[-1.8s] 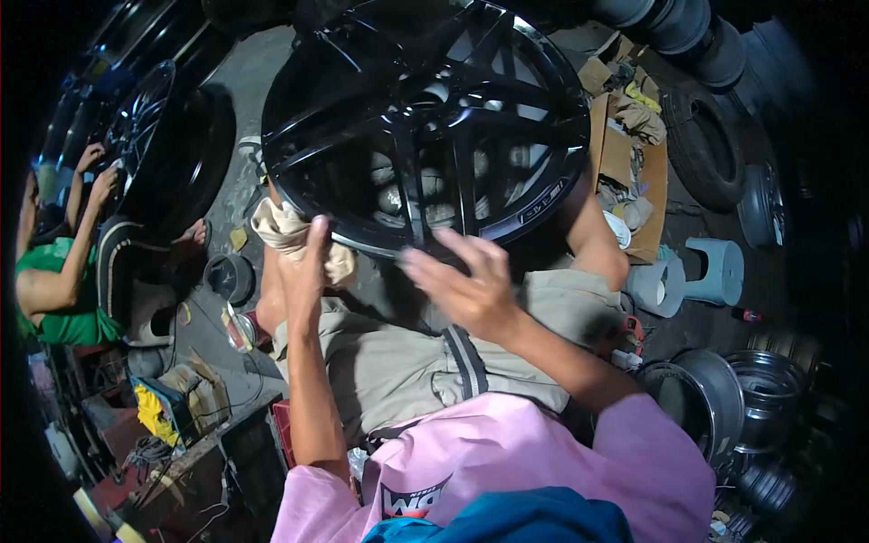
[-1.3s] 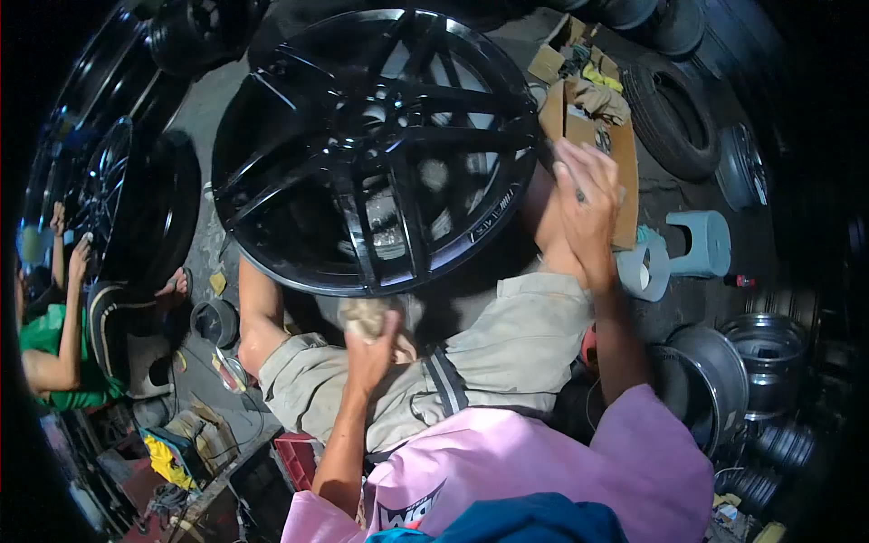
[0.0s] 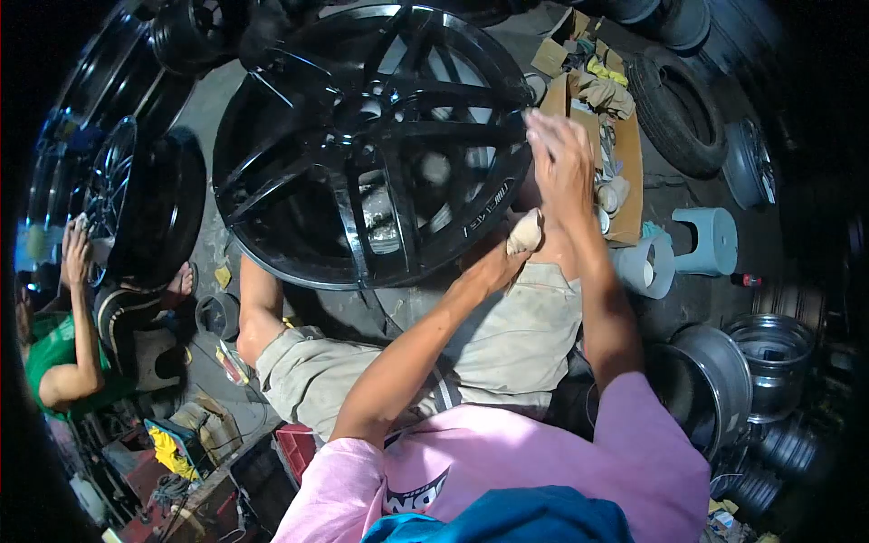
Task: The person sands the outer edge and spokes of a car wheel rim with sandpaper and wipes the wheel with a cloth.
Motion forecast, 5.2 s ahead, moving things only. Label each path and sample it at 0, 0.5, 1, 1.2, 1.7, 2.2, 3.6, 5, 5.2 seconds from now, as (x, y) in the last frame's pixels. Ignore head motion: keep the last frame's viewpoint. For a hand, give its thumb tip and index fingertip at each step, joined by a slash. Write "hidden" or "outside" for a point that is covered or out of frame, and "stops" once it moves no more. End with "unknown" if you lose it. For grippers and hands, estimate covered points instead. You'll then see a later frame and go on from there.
beige cloth: (524, 233) (374, 327) (253, 125) (268, 112) stops
small piece of sandpaper: (527, 118) (466, 238) (461, 229) (459, 225) (419, 261) (492, 166) (424, 243) (477, 206) (489, 170)
left hand: (531, 251)/(519, 231) (360, 353)/(377, 299) (263, 143)/(246, 141) (273, 134)/(265, 130) (280, 129)/(252, 146) stops
right hand: (533, 135)/(530, 118) (473, 270)/(463, 251) (447, 286)/(437, 262) (476, 252)/(462, 227) (427, 273)/(418, 260) (487, 176)/(500, 170) (423, 258)/(430, 251) (482, 211)/(483, 202) (489, 180)/(496, 172)

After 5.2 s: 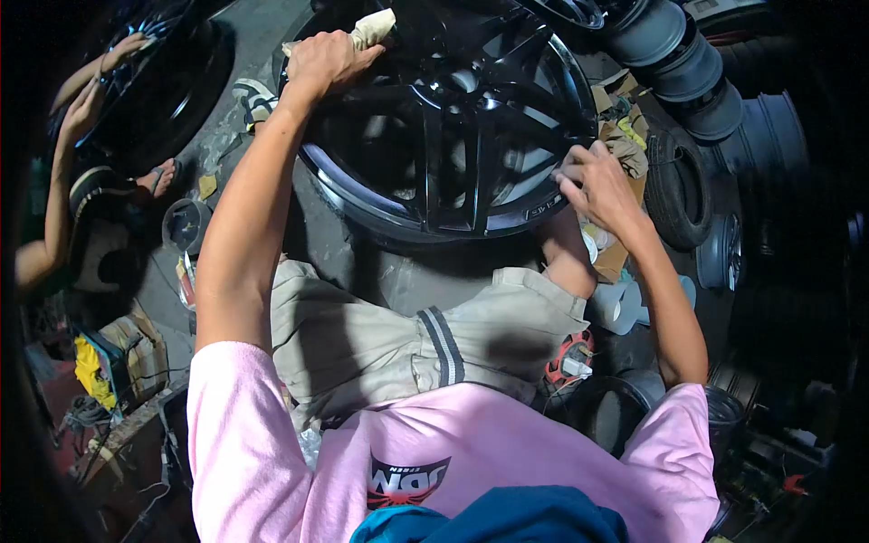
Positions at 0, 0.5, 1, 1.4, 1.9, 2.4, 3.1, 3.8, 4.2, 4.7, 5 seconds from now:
small piece of sandpaper: (561, 175) (506, 202) (555, 172) (635, 170) (589, 169) (583, 171) (568, 198) (585, 175) (576, 186) (514, 223) (501, 232)
right hand: (560, 183)/(564, 179) (506, 207)/(510, 211) (549, 176)/(555, 173) (628, 176)/(634, 172) (591, 186)/(591, 175) (591, 186)/(586, 173) (561, 220)/(568, 201) (575, 199)/(575, 183) (573, 203)/(570, 191) (510, 246)/(516, 224) (492, 257)/(501, 234)

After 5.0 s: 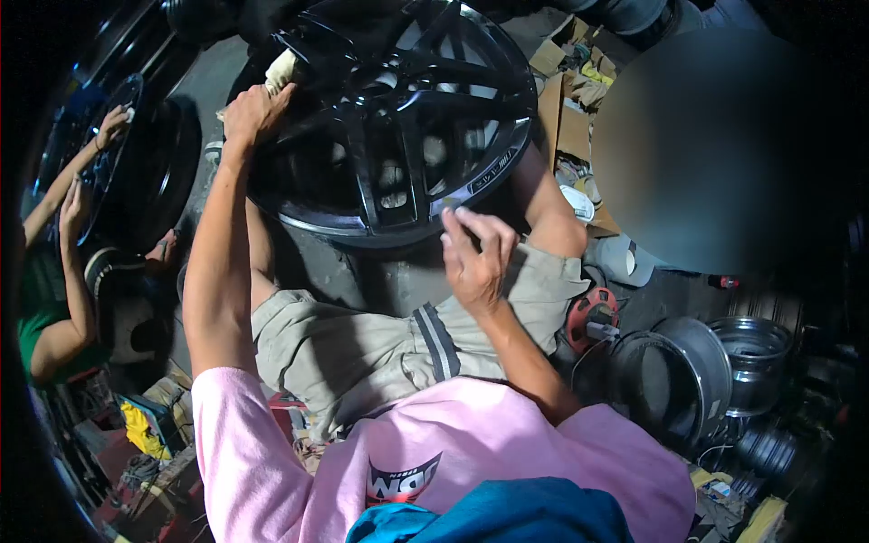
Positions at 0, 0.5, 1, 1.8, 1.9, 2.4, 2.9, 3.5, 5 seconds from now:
beige cloth: (278, 72) (273, 73) (281, 71) (281, 72) (281, 73) (281, 74) (455, 177) (503, 151) (337, 92)
small piece of sandpaper: (448, 212) (406, 236) (479, 190) (514, 133) (502, 147) (501, 130) hidden hidden (537, 103)
left hand: (294, 87)/(259, 104) (291, 87)/(259, 102) (291, 85)/(258, 104) (296, 87)/(263, 103) (294, 86)/(261, 106) (290, 86)/(269, 96) (436, 209)/(443, 161) (500, 186)/(513, 147) (372, 232)/(352, 200)
right hand: (448, 238)/(447, 213) (405, 263)/(405, 236) (490, 215)/(479, 194) (518, 151)/(517, 139) (506, 151)/(504, 144) (496, 140)/(508, 135) (535, 190)/(525, 183) (556, 190)/(551, 186) (532, 117)/(532, 104)

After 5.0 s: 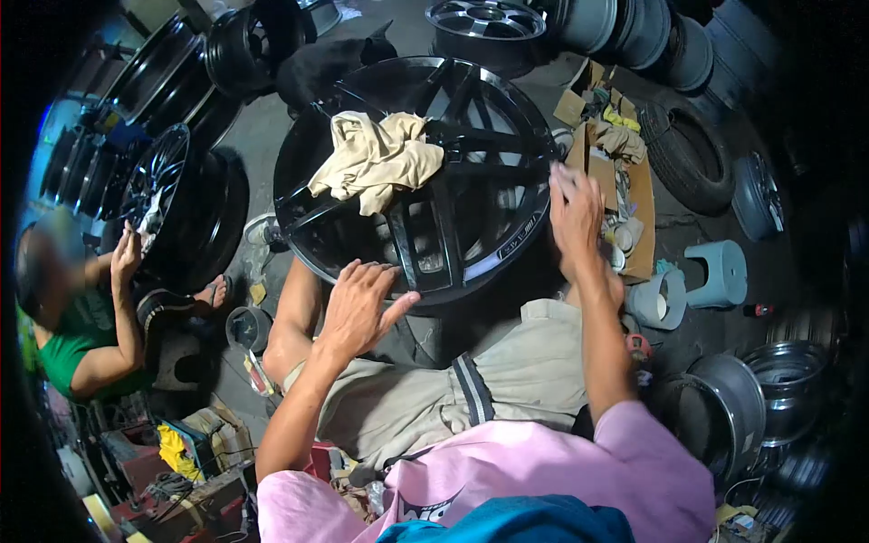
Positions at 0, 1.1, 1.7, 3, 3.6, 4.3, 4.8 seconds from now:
small piece of sandpaper: (557, 167) (335, 80) (391, 58) (279, 138) (283, 249) (550, 182) (487, 72)
left hand: (412, 297)/(395, 268) (314, 284)/(285, 242) (324, 297)/(290, 253) (336, 298)/(299, 257) (303, 310)/(300, 298) (333, 167)/(322, 172) (348, 162)/(322, 171)
right hand: (553, 181)/(553, 168) (334, 87)/(335, 83) (385, 64)/(394, 61) (282, 145)/(281, 138) (301, 275)/(290, 259) (555, 204)/(553, 185) (483, 71)/(481, 70)

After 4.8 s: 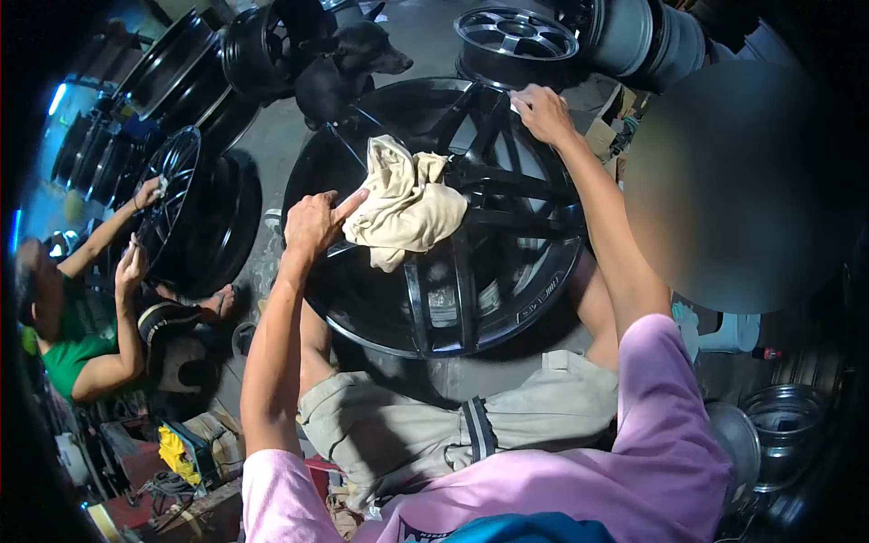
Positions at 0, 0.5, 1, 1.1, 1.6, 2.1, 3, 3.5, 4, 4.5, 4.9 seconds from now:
black alloy wheel rim: (432, 198) (432, 198) (432, 198) (432, 198) (434, 221) (435, 239) (425, 218) (425, 211) (423, 221) (426, 212) (428, 201)
beige cloth: (402, 204) (402, 204) (402, 204) (402, 204) (402, 204) (402, 204) (402, 204) (402, 204) (402, 204) (402, 204) (464, 199)
small piece of sandpaper: (517, 100) (582, 236) (592, 303) (575, 304) (574, 320) (577, 323) (563, 155) (583, 255) (573, 269) (561, 138) (571, 262)
left hand: (362, 196)/(334, 200) (340, 200)/(354, 180) (363, 198)/(332, 209) (364, 199)/(333, 208) (368, 236)/(333, 241) (376, 255)/(362, 286) (376, 240)/(392, 278) (312, 170)/(300, 202) (344, 184)/(331, 209) (374, 255)/(356, 265) (495, 234)/(448, 181)
right hand: (513, 100)/(512, 96) (582, 252)/(586, 234) (597, 301)/(591, 297) (587, 297)/(572, 295) (566, 319)/(550, 315) (570, 326)/(572, 323) (560, 152)/(547, 167) (575, 258)/(573, 245) (563, 273)/(579, 258) (556, 141)/(558, 133) (566, 273)/(566, 255)

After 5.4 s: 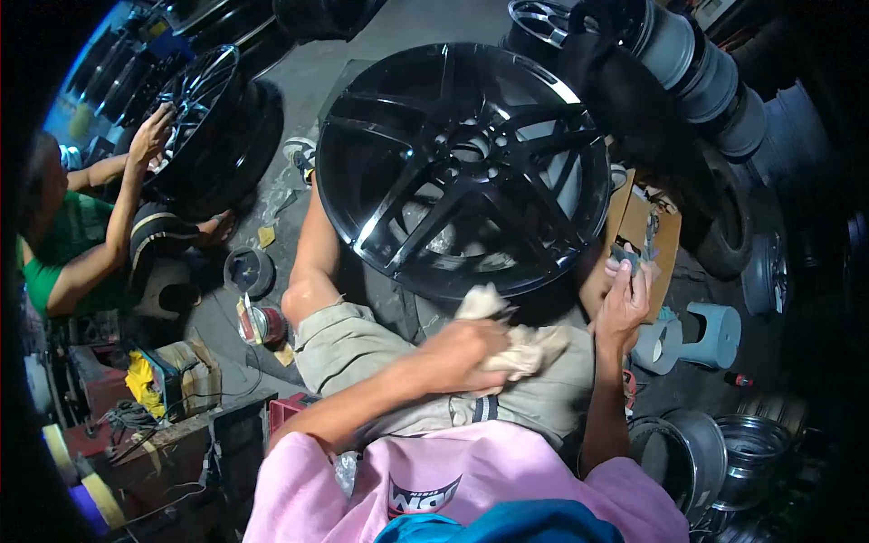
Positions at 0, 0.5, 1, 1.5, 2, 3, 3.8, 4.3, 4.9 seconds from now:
beige cloth: (511, 342) (340, 65) (367, 98) stops
small piece of sandpaper: (625, 258) (478, 174) (413, 232) (415, 229) (457, 173) (535, 239) (425, 211) (398, 280) (469, 285)
left hand: (502, 377)/(495, 356) (354, 76)/(338, 62) (397, 124)/(377, 104) (341, 116)/(323, 112) (353, 132)/(345, 137) (336, 151)/(333, 148) stops
right hand: (624, 264)/(619, 251) (474, 191)/(474, 174) (426, 257)/(420, 241) (428, 254)/(420, 238) (461, 186)/(459, 175) (538, 267)/(535, 242) (433, 239)/(428, 218) (411, 308)/(401, 281) (476, 298)/(477, 284)

